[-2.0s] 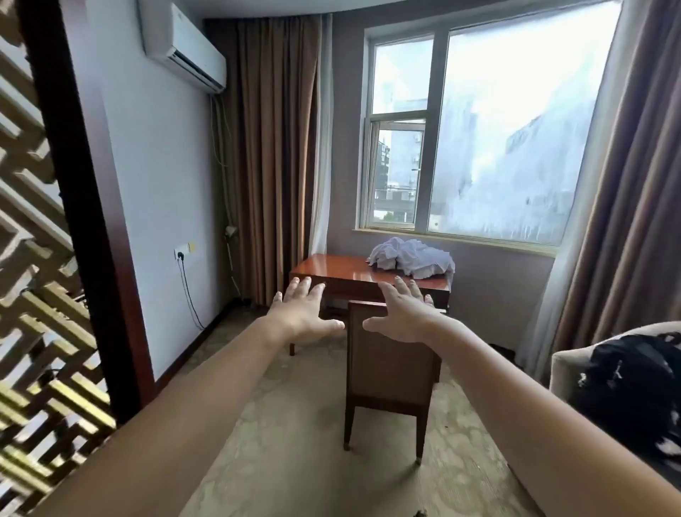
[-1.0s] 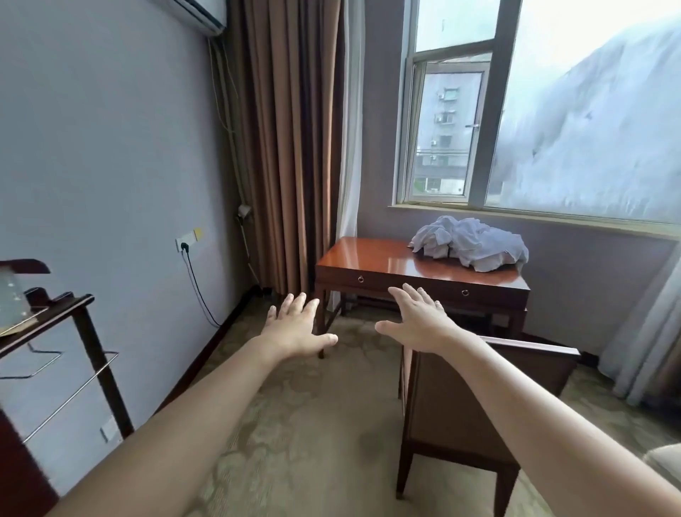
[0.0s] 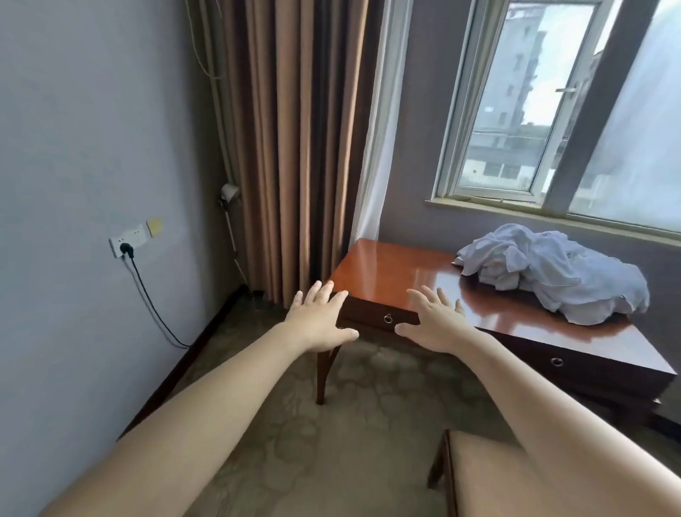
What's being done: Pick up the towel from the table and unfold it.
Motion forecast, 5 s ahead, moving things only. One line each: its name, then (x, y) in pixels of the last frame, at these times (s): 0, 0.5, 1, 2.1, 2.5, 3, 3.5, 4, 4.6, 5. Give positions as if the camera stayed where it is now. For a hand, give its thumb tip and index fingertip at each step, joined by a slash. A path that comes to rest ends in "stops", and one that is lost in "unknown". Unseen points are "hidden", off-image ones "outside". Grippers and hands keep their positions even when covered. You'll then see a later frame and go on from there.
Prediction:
crumpled white towel: (498, 256) (498, 256) (498, 256) (498, 256) (498, 256) (496, 263) (495, 254) (434, 232) (384, 254) (374, 275)
left hand: (355, 329)/(344, 286) (386, 276)/(387, 252) (431, 240)/(430, 223) (495, 232)/(497, 221) (504, 238)/(497, 227) (509, 247)/(498, 235) (499, 229)/(496, 227) (442, 206)/(436, 197) (394, 219)/(386, 211) (387, 248)/(384, 243)
right hand: (397, 324)/(408, 286) (417, 276)/(433, 256) (455, 241)/(469, 227) (518, 227)/(535, 220) (521, 230)/(527, 221) (512, 236)/(512, 228) (510, 222)/(509, 208) (450, 197)/(451, 182) (397, 215)/(399, 205) (398, 250)/(395, 244)

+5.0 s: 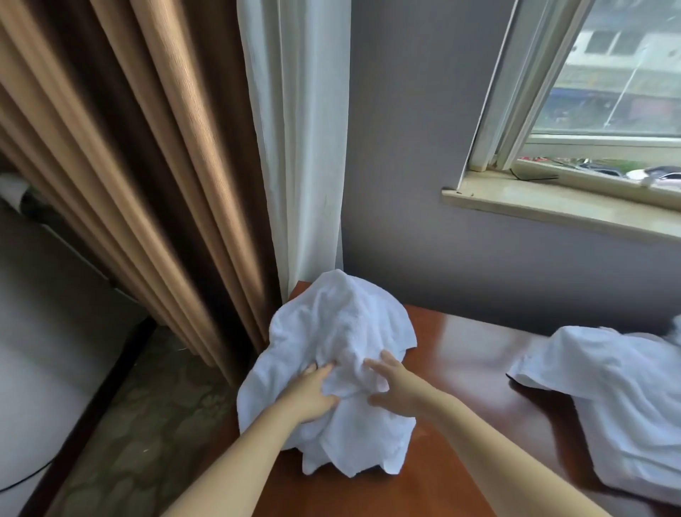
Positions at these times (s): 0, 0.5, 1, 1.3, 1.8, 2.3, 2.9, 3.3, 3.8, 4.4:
crumpled white towel: (335, 362) (318, 331) stops
white towel with red flower logo: outside outside outside outside outside outside outside (466, 369) (363, 385) (371, 363)
left hand: (341, 391)/(337, 354) (484, 379)/(469, 334) outside outside outside outside outside (491, 367)/(444, 315) (361, 414)/(344, 359) (377, 413)/(356, 362)
right hand: (369, 396)/(364, 356) (519, 386)/(517, 339) outside outside outside outside outside (515, 379)/(499, 305) (394, 414)/(382, 357) (414, 426)/(406, 361)

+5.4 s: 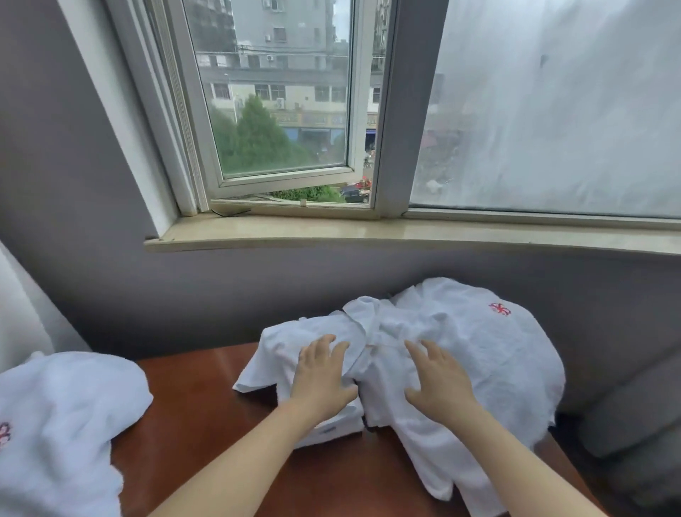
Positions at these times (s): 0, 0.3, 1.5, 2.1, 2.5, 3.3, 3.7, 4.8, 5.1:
white hand towel: (314, 337) (314, 337) (343, 322) (182, 366) (10, 427) (100, 405) (109, 401) stops
left hand: (353, 383)/(348, 338) (359, 375)/(349, 333) (332, 328)/(348, 308) (30, 362)/(49, 304) outside (5, 466)/(21, 406) (2, 474)/outside (386, 398)/(382, 358) (431, 382)/(426, 349)
right hand: (406, 386)/(408, 338) (391, 379)/(399, 331) (397, 320)/(377, 301) (148, 328)/(103, 309) outside (84, 426)/(29, 404) (71, 441)/(42, 406) (435, 388)/(424, 352) (485, 374)/(477, 340)

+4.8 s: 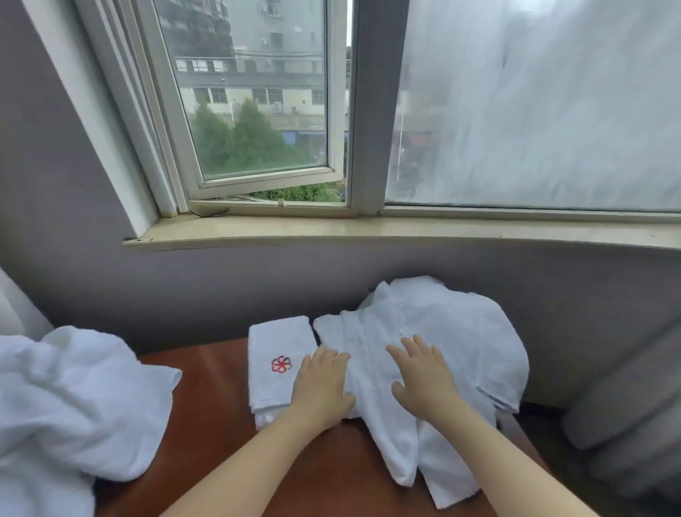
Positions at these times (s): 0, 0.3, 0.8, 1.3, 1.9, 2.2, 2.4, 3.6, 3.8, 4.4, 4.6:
large bunch of white towels: (436, 357) (436, 357) (436, 357) (433, 364) (410, 346) (368, 320) (306, 293) (127, 467) (130, 463) (110, 421) (110, 421)
left hand: (349, 388)/(348, 350) (395, 373)/(393, 341) (438, 351)/(405, 324) (432, 342)/(411, 350) (411, 279)/(402, 296) (357, 249)/(355, 251) (263, 225)/(262, 223) outside/(13, 496) outside outside outside
right hand: (396, 377)/(388, 343) (448, 364)/(442, 332) (445, 352)/(481, 323) (460, 338)/(469, 343) (425, 299)/(425, 306) (377, 266)/(365, 260) (292, 250)/(284, 236) outside/(74, 467) (67, 503)/(77, 497) outside/(122, 474) (162, 499)/(171, 450)

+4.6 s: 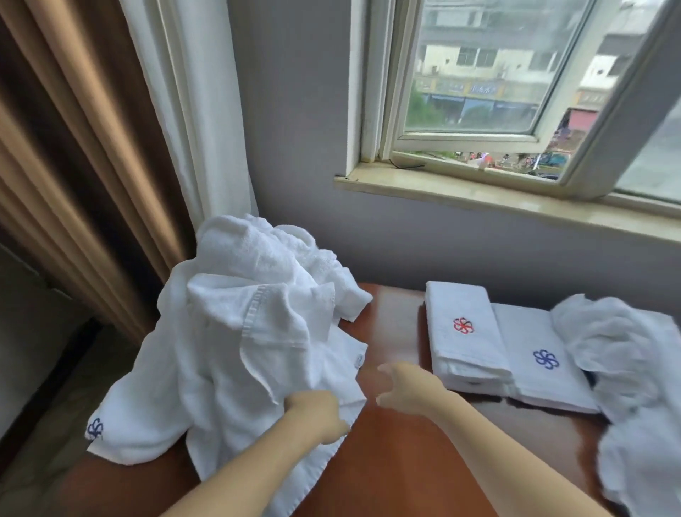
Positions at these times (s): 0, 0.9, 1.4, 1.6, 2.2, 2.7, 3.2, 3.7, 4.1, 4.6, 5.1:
white towel with dark red logo: (628, 378) (628, 378) (645, 391) (640, 397) outside (631, 307) (358, 268) (241, 262) (261, 273) (257, 274) (338, 229)
left hand: (345, 419)/(327, 414) (658, 381)/(643, 356) outside/(624, 329) (671, 371)/(617, 335) outside (642, 227)/(611, 219) (335, 170)/(332, 171) (218, 214)/(187, 189) (239, 271)/(225, 251) (239, 267)/(202, 223) (296, 208)/(291, 206)
right hand: (378, 396)/(377, 362) outside (661, 388)/outside (656, 390)/(663, 377) outside (650, 247)/outside (359, 193)/(368, 183) (239, 233)/(255, 223) (266, 285)/(277, 261) (269, 244)/(290, 263) (407, 119)/(381, 138)

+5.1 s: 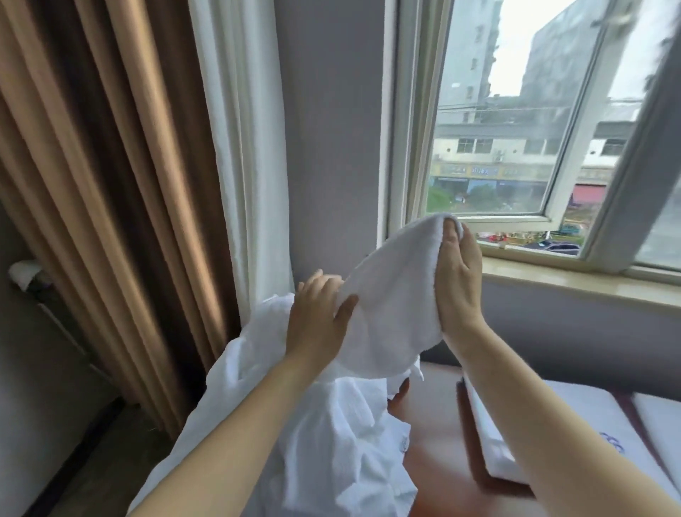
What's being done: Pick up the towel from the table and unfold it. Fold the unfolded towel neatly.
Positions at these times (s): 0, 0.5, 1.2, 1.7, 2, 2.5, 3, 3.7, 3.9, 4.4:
white towel with dark red logo: (392, 309) outside outside outside outside outside outside outside outside outside
left hand: (354, 292)/(347, 289) (644, 480)/(630, 491) outside outside outside outside outside outside outside outside
right hand: (450, 223)/(430, 237) outside outside outside outside outside outside outside outside outside

